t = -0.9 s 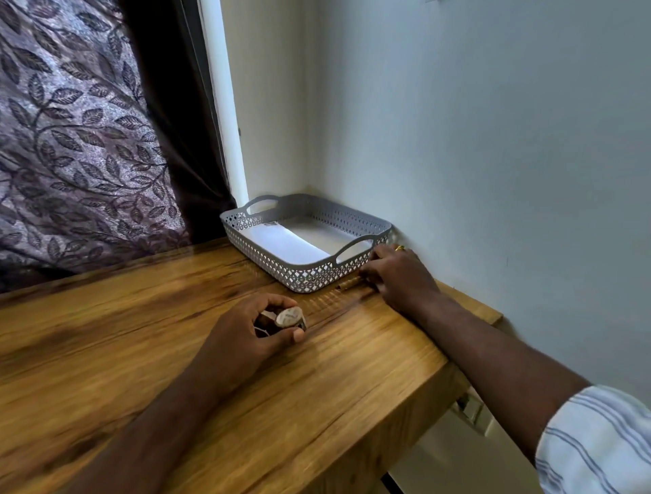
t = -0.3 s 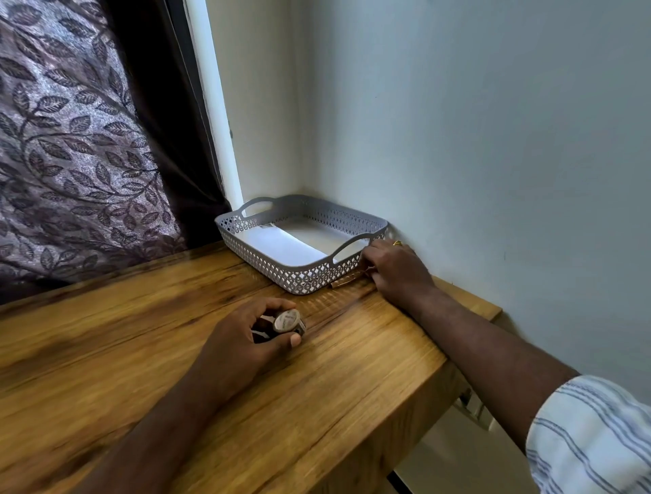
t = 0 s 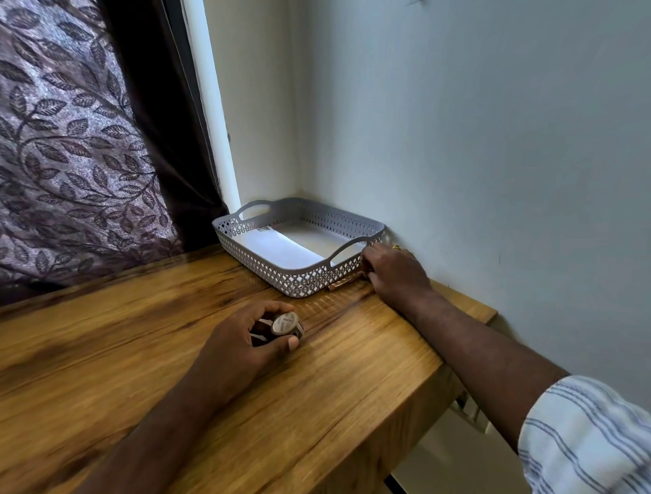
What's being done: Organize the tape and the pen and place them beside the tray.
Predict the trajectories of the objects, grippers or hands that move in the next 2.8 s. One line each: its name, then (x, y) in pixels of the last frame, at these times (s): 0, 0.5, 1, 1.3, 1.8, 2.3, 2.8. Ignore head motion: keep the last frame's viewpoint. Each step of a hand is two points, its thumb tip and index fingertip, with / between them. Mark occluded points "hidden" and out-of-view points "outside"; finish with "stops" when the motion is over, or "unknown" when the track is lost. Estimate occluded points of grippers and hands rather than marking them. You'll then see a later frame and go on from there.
wristwatch with round pale dial: (285, 324) (286, 325) (285, 325) (285, 322) (317, 315) (361, 275) (357, 274)
left hand: (297, 342)/(293, 310) (298, 343)/(293, 312) (296, 343)/(293, 315) (296, 340)/(293, 307) (309, 349)/(298, 276) (307, 334)/(295, 280) (273, 333)/(271, 292)
right hand: (371, 270)/(365, 265) (361, 274)/(371, 269) (355, 269)/(365, 265) (351, 284)/(354, 283) (324, 334)/(317, 301) (355, 283)/(369, 268) (339, 283)/(362, 255)

